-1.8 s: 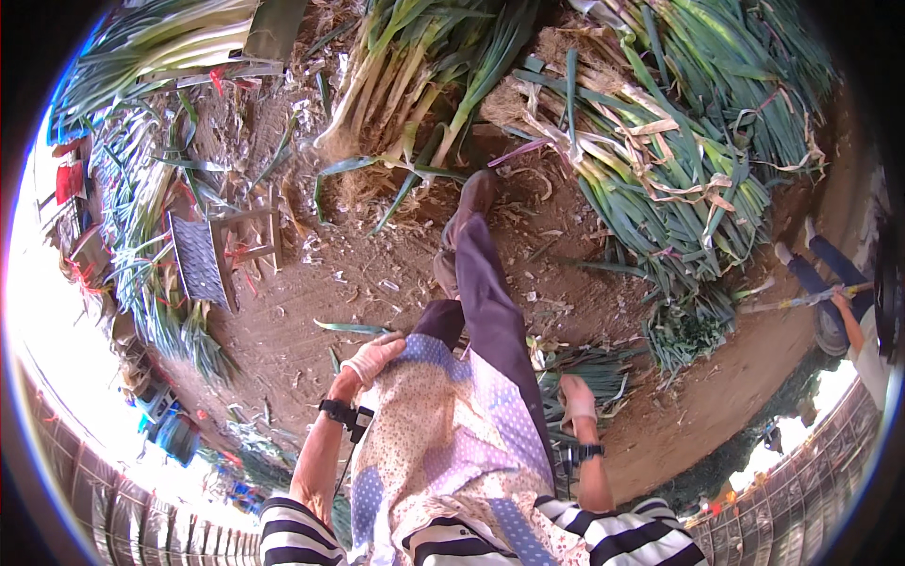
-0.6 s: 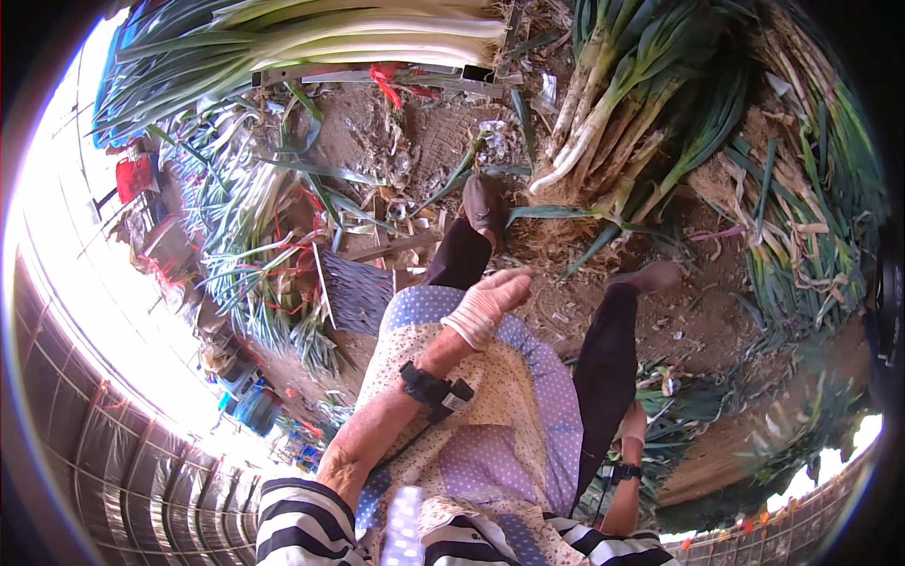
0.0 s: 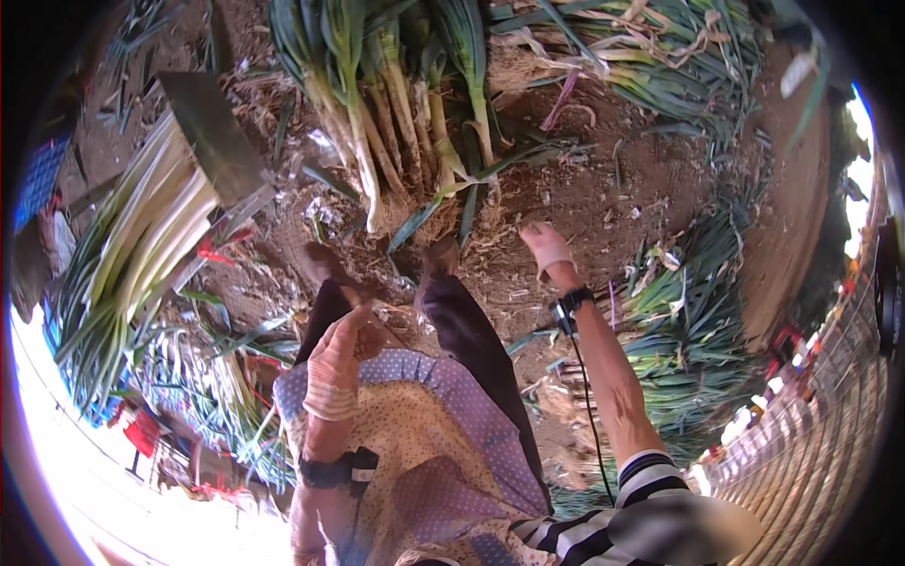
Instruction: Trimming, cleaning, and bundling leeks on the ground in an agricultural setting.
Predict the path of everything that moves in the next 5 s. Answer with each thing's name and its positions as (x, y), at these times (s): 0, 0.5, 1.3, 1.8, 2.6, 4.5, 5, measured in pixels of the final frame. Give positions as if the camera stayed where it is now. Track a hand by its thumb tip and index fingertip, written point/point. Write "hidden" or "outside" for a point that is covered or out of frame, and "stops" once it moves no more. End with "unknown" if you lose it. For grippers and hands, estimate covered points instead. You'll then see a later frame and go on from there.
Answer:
large leek with white stalk and green leaves: (477, 92) (487, 85) (482, 186) (453, 453) (292, 375) (328, 310) (337, 314)
left hand: (347, 318)/(366, 312) (348, 274)/(354, 276) (290, 298)/(307, 277) (357, 395)/(380, 372) (206, 447)/(245, 398) (237, 371)/(280, 308) (250, 380)/(321, 285)
right hand: (521, 230)/(527, 226) (499, 144)/(513, 140) (497, 248)/(514, 243) (448, 414)/(467, 407) (460, 366)/(474, 359) (482, 361)/(510, 353) (420, 236)/(451, 222)

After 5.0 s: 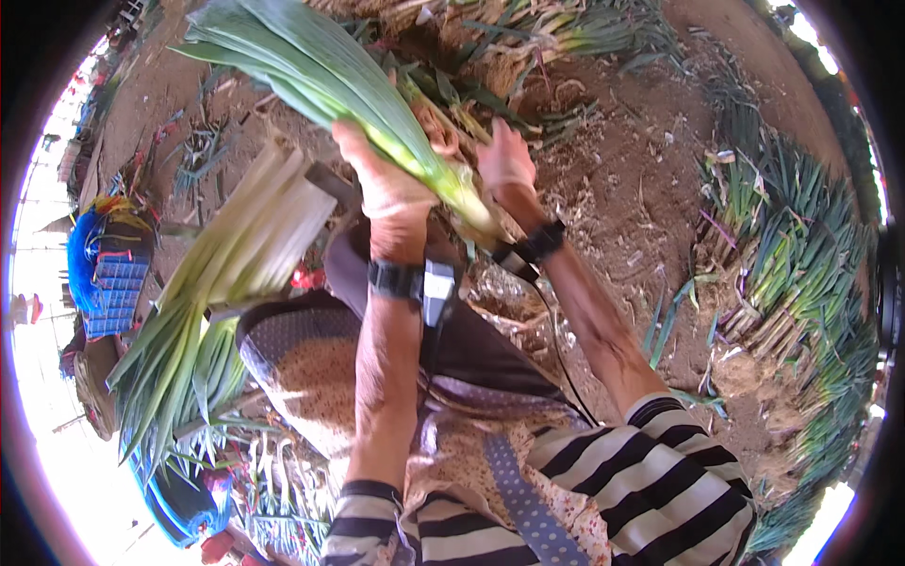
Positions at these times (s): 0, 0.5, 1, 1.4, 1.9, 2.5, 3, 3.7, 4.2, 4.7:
large leek with white stalk and green leaves: (421, 163) (435, 174) (460, 203) (443, 197) (421, 176) (447, 173) (396, 155) (388, 151) (403, 154) (403, 144)
left hand: (326, 123)/(394, 73) (328, 117)/(421, 89) (353, 114)/(452, 104) (325, 113)/(400, 106) (293, 123)/(354, 98) (364, 92)/(416, 91) (286, 119)/(340, 104) (282, 116)/(325, 109) (304, 110)/(351, 99) (299, 113)/(349, 100)
right hand: (479, 144)/(497, 127) (464, 179)/(465, 174) (536, 295)/(545, 299) (618, 399)/(626, 402) (566, 264)/(557, 254) (600, 311)/(576, 333) (611, 302)/(633, 260) (663, 303)/(662, 309) (539, 262)/(567, 251) (617, 303)/(658, 254)

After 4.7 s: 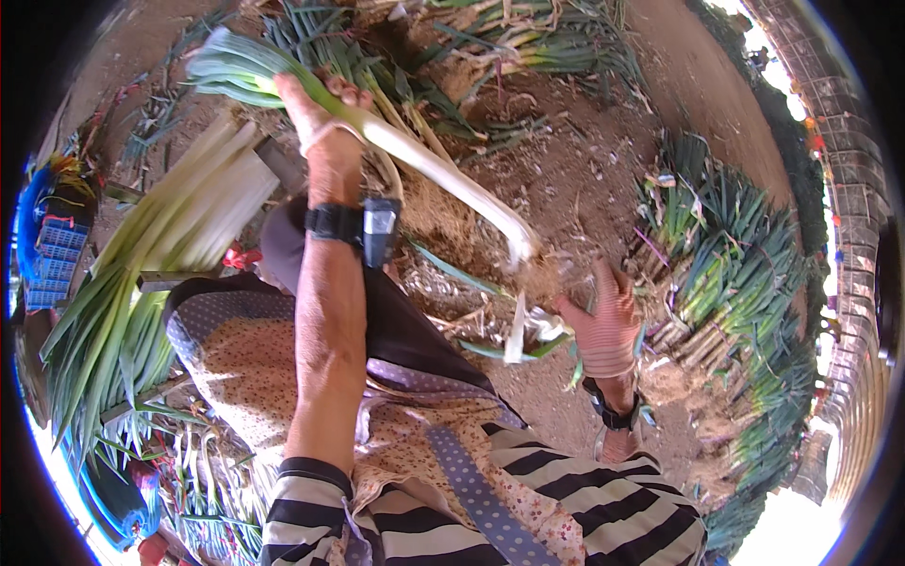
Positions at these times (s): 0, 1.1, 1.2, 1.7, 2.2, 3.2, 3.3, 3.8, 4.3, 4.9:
large leek with white stalk and green leaves: (368, 126) (412, 108) (411, 110) (417, 109) (416, 111) (397, 124) (393, 122) (404, 114) (388, 115) (373, 114)
left hand: (277, 78)/(326, 74) (366, 71)/(423, 64) (372, 71)/(422, 65) (401, 81)/(426, 77) (406, 77)/(416, 67) (367, 70)/(402, 55) (358, 68)/(397, 50) (384, 74)/(408, 58) (311, 78)/(341, 49) (315, 75)/(339, 46)
right hand: (554, 302)/(598, 258) (420, 161)/(440, 91) (424, 165)/(442, 101) (440, 144)/(446, 110) (472, 208)/(476, 182) (558, 345)/(567, 339) (560, 313)/(568, 302) (435, 174)/(454, 173) (476, 276)/(487, 249) (664, 252)/(655, 268)

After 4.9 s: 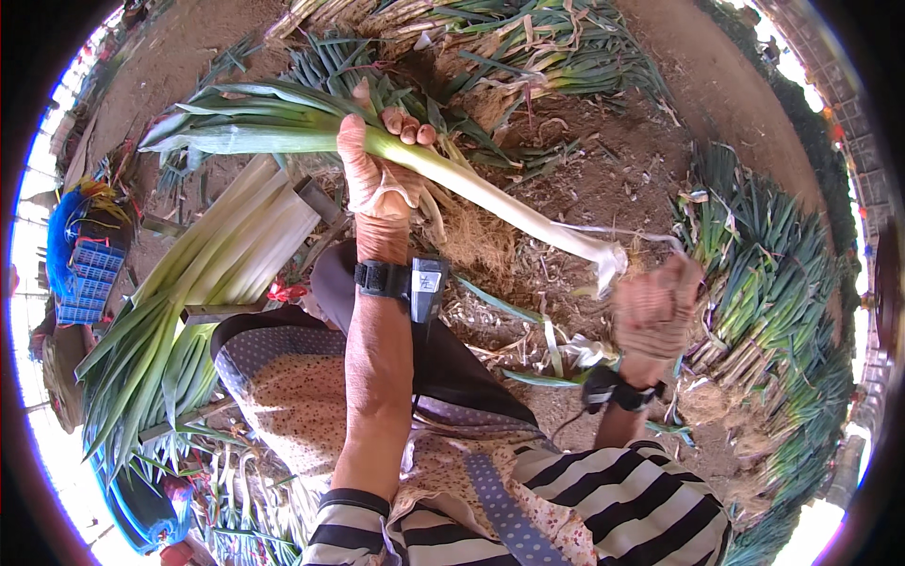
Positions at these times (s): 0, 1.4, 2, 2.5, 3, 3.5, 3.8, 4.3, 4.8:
large leek with white stalk and green leaves: (410, 156) (391, 169) (401, 177) (441, 180) (403, 181) (413, 186) (425, 187) (430, 176) (443, 177)
left hand: (349, 120)/(369, 88) (357, 101)/(373, 99) (374, 101)/(385, 111) (437, 115)/(441, 112) (374, 111)/(389, 117) (391, 106)/(397, 110) (417, 119)/(425, 115) (413, 117)/(412, 130) (422, 137)/(426, 127)
right hand: (697, 281)/(688, 299) (578, 292)/(574, 302) (508, 314)/(517, 279) (535, 313)/(544, 311) (636, 302)/(635, 291) (512, 318)/(509, 283) (515, 334)/(518, 318) (528, 310)/(527, 261) (644, 420)/(620, 376)

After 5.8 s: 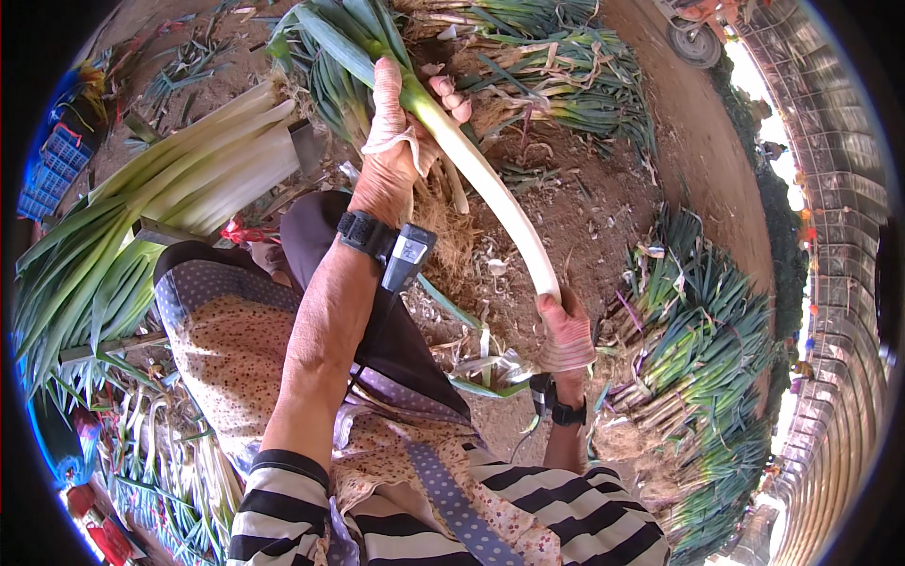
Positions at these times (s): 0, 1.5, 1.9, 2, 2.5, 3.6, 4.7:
large leek with white stalk and green leaves: (436, 122) (453, 146) (438, 142) (438, 144) (441, 140) (425, 133) (400, 136)
left hand: (384, 59)/(433, 72) (435, 104)/(459, 111) (416, 85)/(447, 95) (417, 90)/(449, 98) (427, 89)/(440, 98) (402, 89)/(413, 78) (336, 75)/(401, 79)
right hand: (542, 300)/(545, 289) (490, 156)/(514, 143) (515, 178)/(536, 157) (505, 191)/(533, 163) (465, 207)/(499, 147) (539, 331)/(549, 315) (504, 213)/(530, 186)

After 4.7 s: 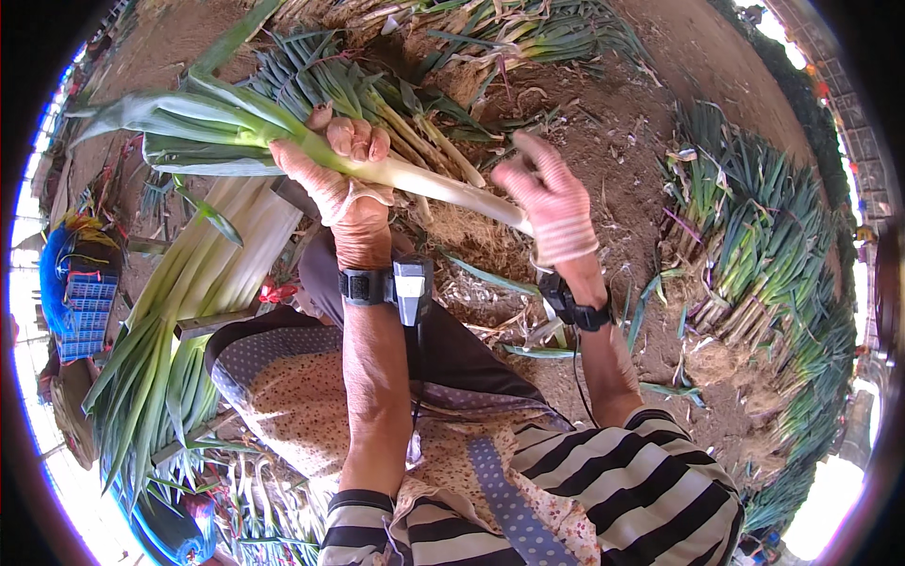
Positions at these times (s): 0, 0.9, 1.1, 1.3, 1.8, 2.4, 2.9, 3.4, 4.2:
large leek with white stalk and green leaves: (353, 164) (356, 169) (350, 171) (357, 174) (366, 175) (402, 149) (437, 155) (331, 198) (234, 378)
left hand: (265, 144)/(327, 113) (255, 151)/(329, 118) (243, 160)/(312, 123) (240, 160)/(310, 124) (249, 153)/(305, 132) (282, 130)/(335, 118) (335, 121)/(362, 115) (190, 182)/(240, 155) (156, 413)/(163, 359)
right hand: (494, 187)/(511, 148) (520, 239)/(534, 177) (559, 260)/(573, 210) (568, 282)/(576, 237) (579, 292)/(599, 251) (571, 244)/(563, 248) (665, 293)/(690, 273) (549, 297)/(593, 252) (640, 274)/(664, 241)

